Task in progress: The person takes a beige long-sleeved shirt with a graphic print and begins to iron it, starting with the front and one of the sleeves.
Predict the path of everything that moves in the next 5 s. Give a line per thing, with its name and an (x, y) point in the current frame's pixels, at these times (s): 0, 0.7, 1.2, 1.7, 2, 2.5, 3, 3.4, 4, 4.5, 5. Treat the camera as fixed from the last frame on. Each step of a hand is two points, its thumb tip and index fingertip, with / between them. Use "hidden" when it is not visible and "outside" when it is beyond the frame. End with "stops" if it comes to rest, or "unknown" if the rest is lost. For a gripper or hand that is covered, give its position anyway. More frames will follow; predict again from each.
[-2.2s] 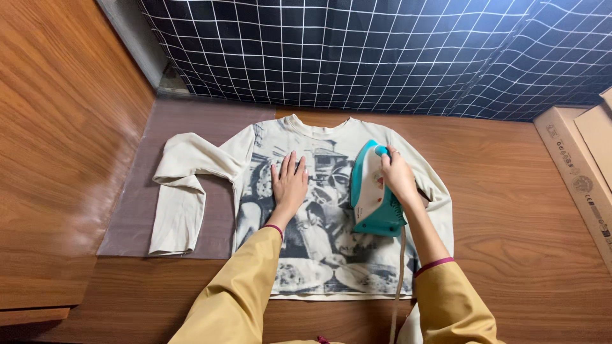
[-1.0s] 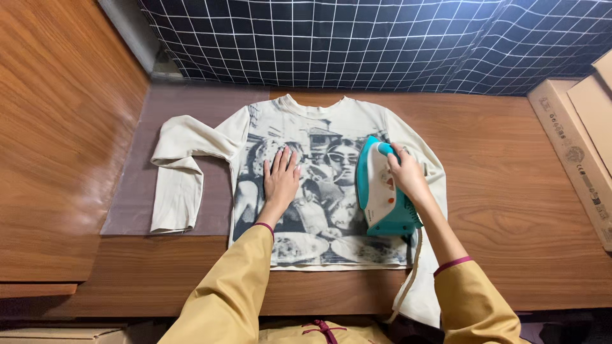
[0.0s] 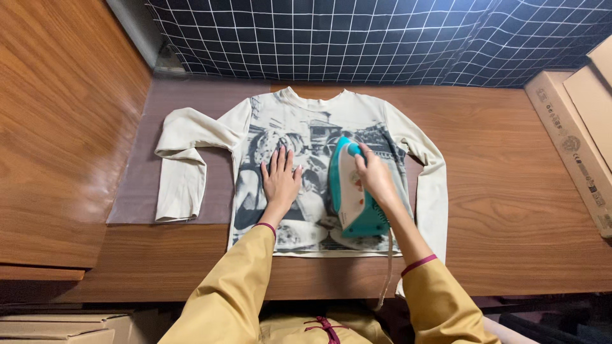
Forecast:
teal and white iron: (355, 191) (357, 206) (373, 213) (370, 230) (342, 230) (387, 230) (377, 230) (324, 217) (325, 226) (259, 229) (317, 229)
left hand: (300, 166)/(291, 150) (304, 178)/(302, 164) (307, 183)/(296, 168) (301, 191)/(297, 176) (299, 195)/(292, 179) (301, 197)/(291, 179) (316, 189)/(316, 185) (356, 199)/(345, 194) (342, 202)/(335, 202) (262, 203)/(258, 205) (328, 203)/(322, 207)
right hand: (353, 157)/(354, 145) (358, 171)/(361, 156) (372, 179)/(375, 165) (369, 193)/(372, 177) (337, 196)/(339, 182) (386, 198)/(388, 184) (389, 192)/(389, 182) (368, 187)/(367, 181) (383, 218)/(389, 199) (384, 218)/(391, 199) (367, 211)/(371, 195)

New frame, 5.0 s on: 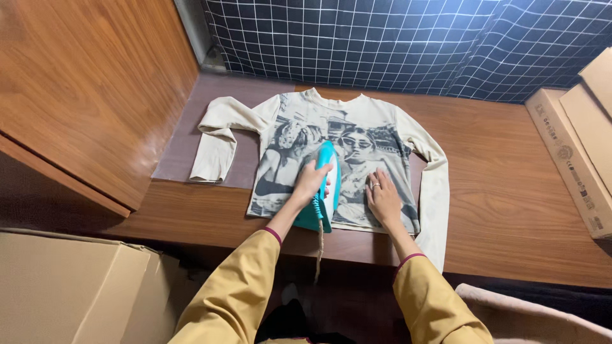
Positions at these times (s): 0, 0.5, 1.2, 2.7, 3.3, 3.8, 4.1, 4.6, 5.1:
teal and white iron: (320, 187) (298, 175) (303, 177) (353, 148) (341, 139) (340, 134) (338, 137) (333, 148) (333, 150)
beige printed long-sleeved shirt: (335, 161) (335, 161) (352, 163) (360, 162) (355, 163) (352, 162) (350, 158) stops
left hand: (331, 165)/(326, 171) (306, 153)/(302, 156) (312, 153)/(309, 159) (354, 141)/(356, 137) (291, 139)/(286, 139) (281, 138)/(277, 138) (281, 136)/(277, 138) (277, 135)/(274, 129) (282, 140)/(293, 133)
right hand: (366, 187)/(370, 173) (371, 188)/(376, 172) (388, 191)/(392, 176) (353, 122)/(363, 134) (333, 120)/(341, 125) (337, 118)/(343, 123) (333, 119)/(339, 123) (326, 135)/(329, 134) (326, 134)/(330, 136)

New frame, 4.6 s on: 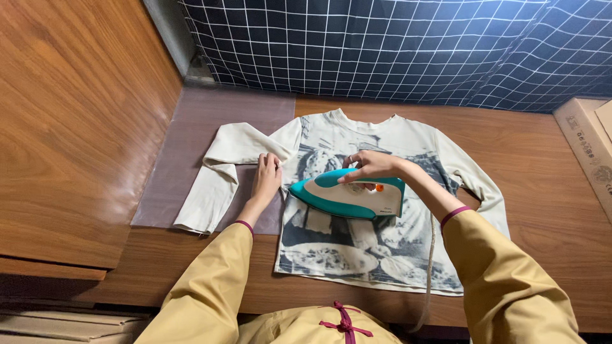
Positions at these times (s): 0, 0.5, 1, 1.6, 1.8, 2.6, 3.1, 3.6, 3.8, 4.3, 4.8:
teal and white iron: (352, 195) (352, 198) (353, 204) (344, 215) (344, 222) (348, 229) (353, 235) (352, 234) (352, 235) (346, 218) (353, 224)
left hand: (280, 168)/(276, 162) (286, 175)/(298, 166) (279, 182)/(271, 172) (283, 192)/(280, 191) (274, 192)/(269, 192) (284, 199)/(286, 183) (283, 204)/(286, 195) (284, 217)/(283, 186) (278, 216)/(277, 185) (286, 217)/(280, 188) (278, 194)/(275, 179)
right hand: (343, 180)/(345, 176) (344, 179)/(346, 178) (344, 188)/(348, 186) (329, 194)/(340, 193) (334, 206)/(338, 201) (342, 218)/(341, 210) (347, 217)/(350, 212) (341, 222)/(344, 213) (347, 227)/(347, 218) (334, 200)/(342, 198) (341, 203)/(348, 210)

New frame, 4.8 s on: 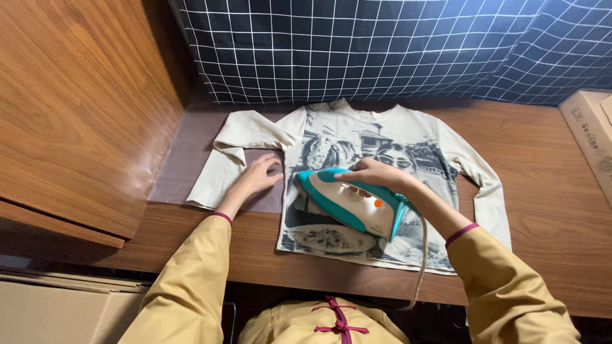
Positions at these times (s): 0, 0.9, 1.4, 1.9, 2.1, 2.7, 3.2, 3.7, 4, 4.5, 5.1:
teal and white iron: (352, 201) (324, 189) (362, 189) (313, 188) (308, 190) (351, 184) (322, 204) (311, 201) (310, 200) (353, 216) (327, 236)
left hand: (283, 176)/(281, 164) (283, 175)/(287, 161) (287, 172)/(285, 162) (287, 175)/(278, 178) (285, 175)/(278, 178) (278, 176)/(274, 177) (290, 188)/(282, 190) (285, 186)/(279, 189) (282, 187)/(277, 189) (282, 191)/(276, 191) (291, 219)/(293, 204)
right hand: (340, 180)/(347, 188) (319, 158)/(318, 149) (363, 154)/(363, 143) (305, 155)/(305, 145) (306, 155)/(309, 146) (357, 146)/(359, 138) (324, 166)/(325, 156) (308, 164)/(310, 156) (308, 167)/(310, 157) (355, 181)/(357, 168) (324, 201)/(326, 188)

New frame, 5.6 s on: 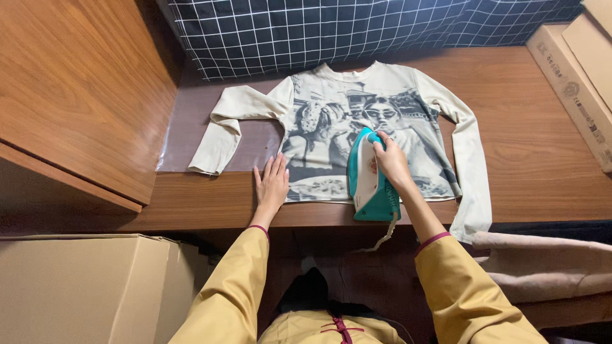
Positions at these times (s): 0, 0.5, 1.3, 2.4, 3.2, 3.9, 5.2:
teal and white iron: (371, 177) (331, 160) (352, 136) (312, 79) (307, 72) (329, 90) (324, 88)
left hand: (286, 171)/(285, 158) (298, 143)/(299, 130) (298, 124)/(295, 119) (290, 99)/(290, 85) (287, 80)/(286, 65) (279, 89)/(282, 78) (278, 91)/(280, 79)
right hand: (375, 144)/(376, 133) (325, 130)/(326, 119) (349, 105)/(349, 96) (305, 47)/(306, 42) (294, 44)/(293, 38) (320, 69)/(317, 64) (313, 63)/(312, 59)

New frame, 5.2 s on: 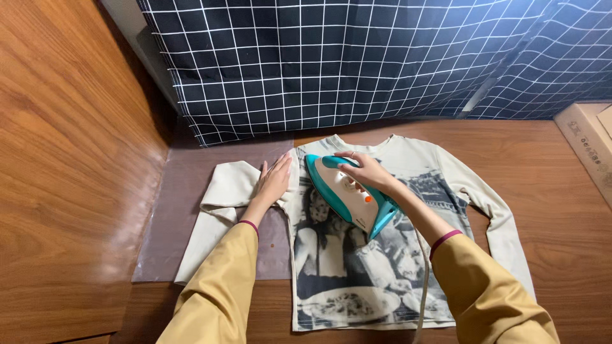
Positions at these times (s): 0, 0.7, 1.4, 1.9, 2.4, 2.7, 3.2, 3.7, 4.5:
teal and white iron: (351, 194) (352, 213) (349, 222) (359, 231) (356, 238) (358, 242) (358, 258) (357, 258) (366, 283)
left hand: (288, 173)/(291, 159) (293, 172)/(295, 158) (293, 179)/(293, 166) (284, 205)/(274, 208) (281, 209)/(275, 211) (286, 219)/(276, 214) (284, 221)/(286, 217) (289, 228)/(287, 218) (291, 230)/(287, 219)
right hand: (338, 166)/(335, 155) (346, 204)/(329, 192) (342, 216)/(324, 202) (347, 212)/(334, 195) (352, 231)/(330, 217) (349, 231)/(331, 213) (354, 256)/(328, 241) (349, 247)/(328, 230) (361, 276)/(336, 262)

